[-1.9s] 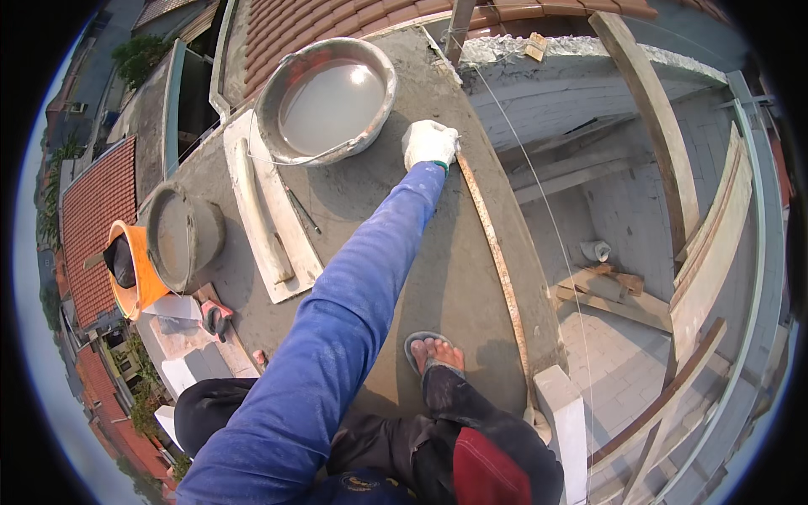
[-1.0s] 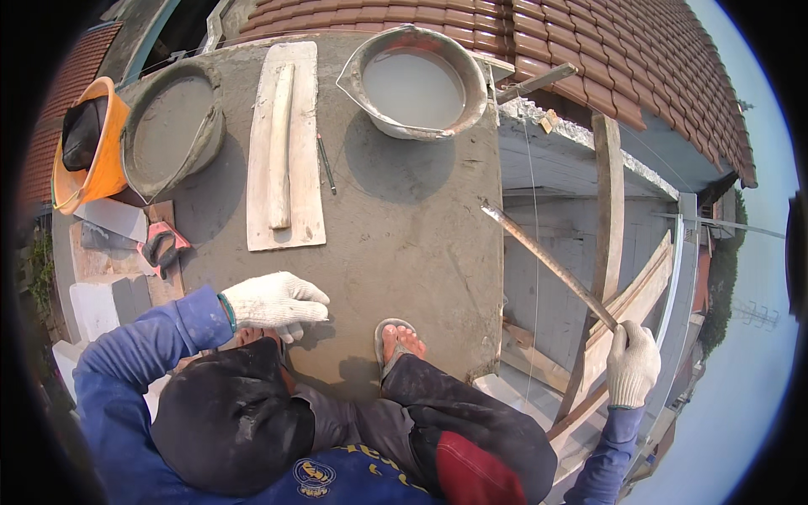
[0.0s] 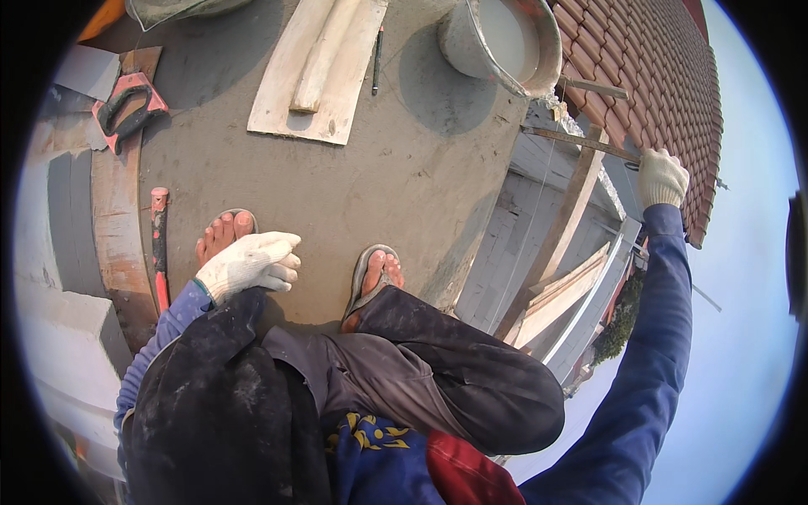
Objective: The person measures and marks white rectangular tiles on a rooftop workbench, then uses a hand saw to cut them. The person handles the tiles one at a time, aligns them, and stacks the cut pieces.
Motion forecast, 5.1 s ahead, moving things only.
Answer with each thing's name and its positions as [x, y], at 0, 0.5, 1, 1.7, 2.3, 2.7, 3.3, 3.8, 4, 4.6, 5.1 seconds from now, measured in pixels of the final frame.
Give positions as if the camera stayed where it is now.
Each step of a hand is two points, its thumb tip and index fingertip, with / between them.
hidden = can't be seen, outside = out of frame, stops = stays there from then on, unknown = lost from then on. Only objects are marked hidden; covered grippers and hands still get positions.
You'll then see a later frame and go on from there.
black and yellow tape measure: [587, 143] [591, 143] [589, 144] [589, 143] [586, 144] [582, 148] [388, 202] [338, 115] [325, 146] [146, 196] hidden
left hand: [278, 243]/[297, 244] [275, 244]/[292, 240] [275, 244]/[292, 240] [277, 243]/[292, 237] [277, 241]/[293, 239] [260, 235]/[247, 225] [100, 312]/[95, 292] [91, 357]/[83, 381] [96, 358]/[86, 383] [65, 394]/[57, 387] [52, 374]/[42, 342]
right hand: [651, 163]/[652, 161] [650, 163]/[652, 162] [649, 162]/[652, 164] [648, 162]/[651, 163] [643, 160]/[646, 161] [634, 172]/[639, 173] [450, 238]/[445, 235] [389, 148]/[394, 159] [358, 168]/[365, 178] [132, 200]/[151, 180] unknown

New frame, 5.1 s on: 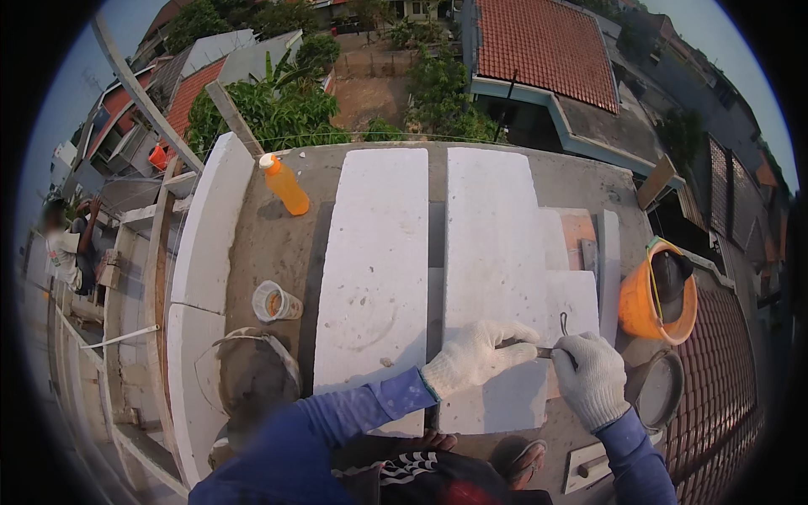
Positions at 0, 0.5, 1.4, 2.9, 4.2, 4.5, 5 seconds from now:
black and yellow tape measure: [545, 352] [500, 279] [516, 179] [494, 156] [485, 149] [483, 148] [479, 153]
dark pencil: [601, 481] [601, 481] [601, 481] [601, 481] [601, 481] [601, 481] [617, 482]
left hand: [530, 357]/[533, 338] [479, 278]/[473, 270] [452, 154]/[448, 150] [444, 148]/[439, 147] unknown
right hand: [562, 354]/[563, 353] [522, 281]/[524, 277] [554, 189]/[555, 191] [524, 164]/[528, 164] [545, 479]/[543, 480] [601, 492]/[601, 495] [611, 489]/[614, 490]

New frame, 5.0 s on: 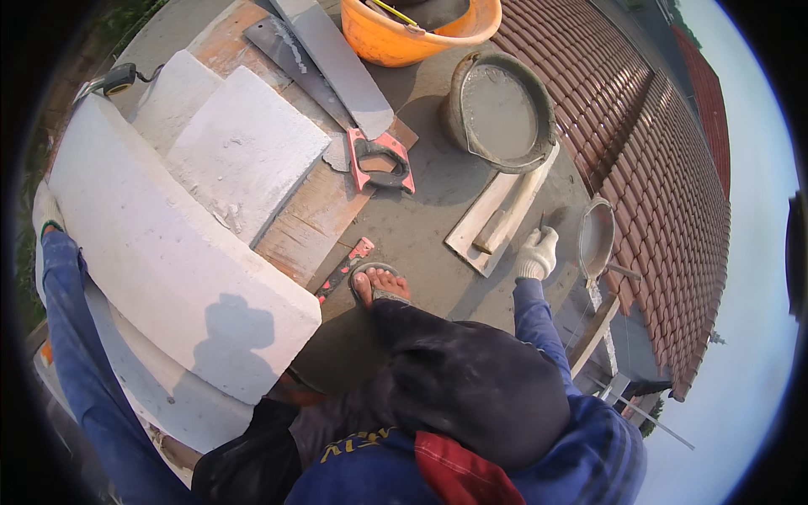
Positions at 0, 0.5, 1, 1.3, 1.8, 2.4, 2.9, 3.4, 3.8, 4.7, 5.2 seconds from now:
black and yellow tape measure: [119, 78] [150, 56] [95, 84] [61, 139] [58, 139] [79, 101] [78, 99] [84, 94] [61, 130] stops
dark pencil: [540, 225] [520, 163] [94, 58] hidden [72, 84] [125, 50] [124, 40] hidden [83, 76] [84, 82] [84, 82]
left hand: [45, 180]/[45, 179] [59, 161]/[61, 157] [49, 170]/[53, 163] [49, 169]/[53, 164] [47, 163]/[51, 161] stops
right hand: [539, 233]/[545, 231] [538, 160]/[539, 131] unknown

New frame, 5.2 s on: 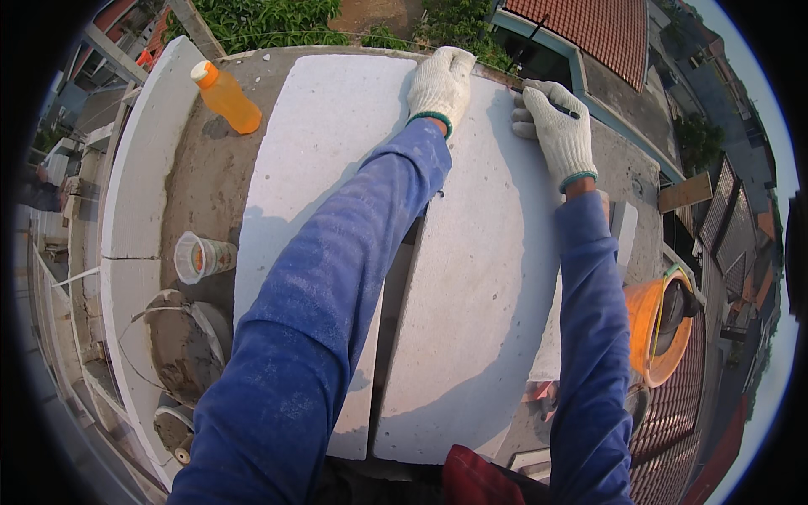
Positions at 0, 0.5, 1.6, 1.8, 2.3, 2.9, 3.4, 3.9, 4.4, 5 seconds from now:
black and yellow tape measure: [500, 77] [500, 78] [570, 153] [575, 152] [586, 418] [528, 465] [523, 463] stops
dark pencil: [562, 109] [563, 111] hidden hidden [624, 394] [559, 445] [556, 442] [552, 447] [555, 440] [558, 448]
left hand: [472, 55]/[460, 58] [472, 55]/[460, 57] [474, 51]/[465, 50] [471, 51]/[461, 50] [396, 345]/[395, 327] [353, 451]/[356, 441] [363, 450]/[365, 443] [366, 446]/[366, 437] [411, 454]/[416, 432] [497, 446]/[500, 430]
right hand: [529, 91]/[521, 89] [527, 91]/[521, 87] [558, 162]/[576, 143] [570, 157]/[585, 137] [606, 391]/[596, 372] [537, 438]/[525, 433] [534, 436]/[520, 431] [526, 443]/[510, 441] [528, 441]/[518, 433] [535, 439]/[522, 437]

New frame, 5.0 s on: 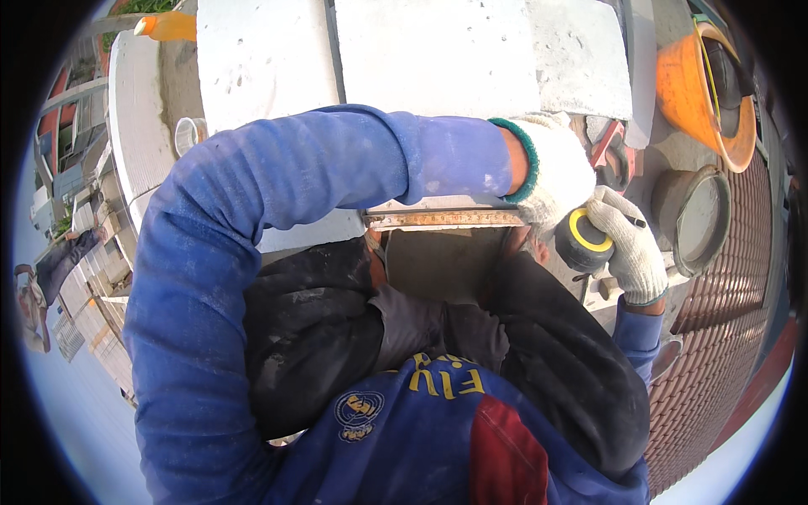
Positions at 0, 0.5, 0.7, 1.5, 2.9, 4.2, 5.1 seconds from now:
dark pencil: [631, 218] [610, 326] [557, 310] [544, 307] [551, 303] [630, 172] hidden
left hand: [548, 214]/[548, 192] [553, 201]/[551, 187] [553, 198]/[550, 186] [553, 199]/[552, 186] [536, 223]/[550, 190] [560, 239]/[537, 188] [187, 95]/[187, 85]
right hand: [596, 203]/[581, 205] [557, 313]/[554, 289] [523, 296]/[520, 269] [521, 282]/[509, 257] [524, 278]/[510, 254] [570, 251]/[604, 193] [751, 94]/[750, 84]

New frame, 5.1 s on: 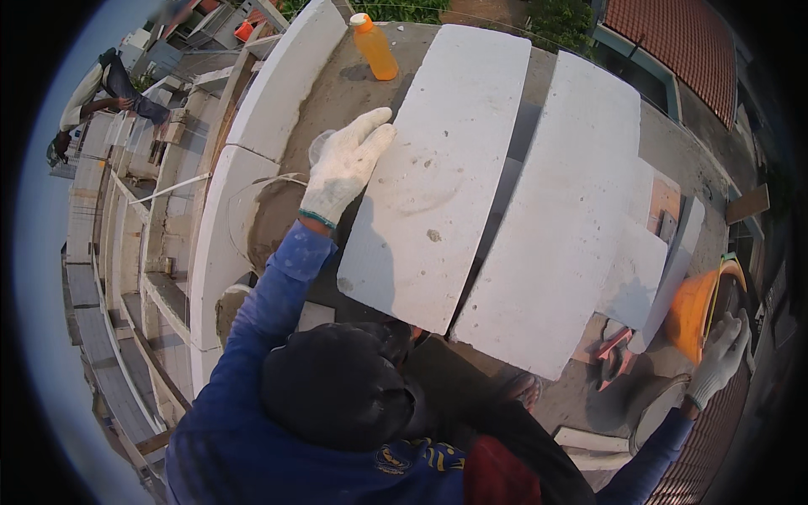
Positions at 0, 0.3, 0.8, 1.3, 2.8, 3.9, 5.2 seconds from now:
white rectangular block with gray spots: [436, 177] [436, 177] [461, 169] [461, 166] [495, 215] [522, 232] [516, 222]
left hand: [390, 132]/[382, 117] [402, 178]/[380, 155] [423, 80]/[410, 89] [444, 80]/[457, 91] [479, 74]/[490, 89] [490, 66]/[491, 81] [495, 68]/[494, 86]
right hand: [737, 322]/[741, 313] [695, 308]/[683, 289] [440, 424]/[477, 390] [431, 331]/[435, 340] [447, 380]/[471, 365] [484, 378]/[488, 367] [481, 378]/[480, 370]

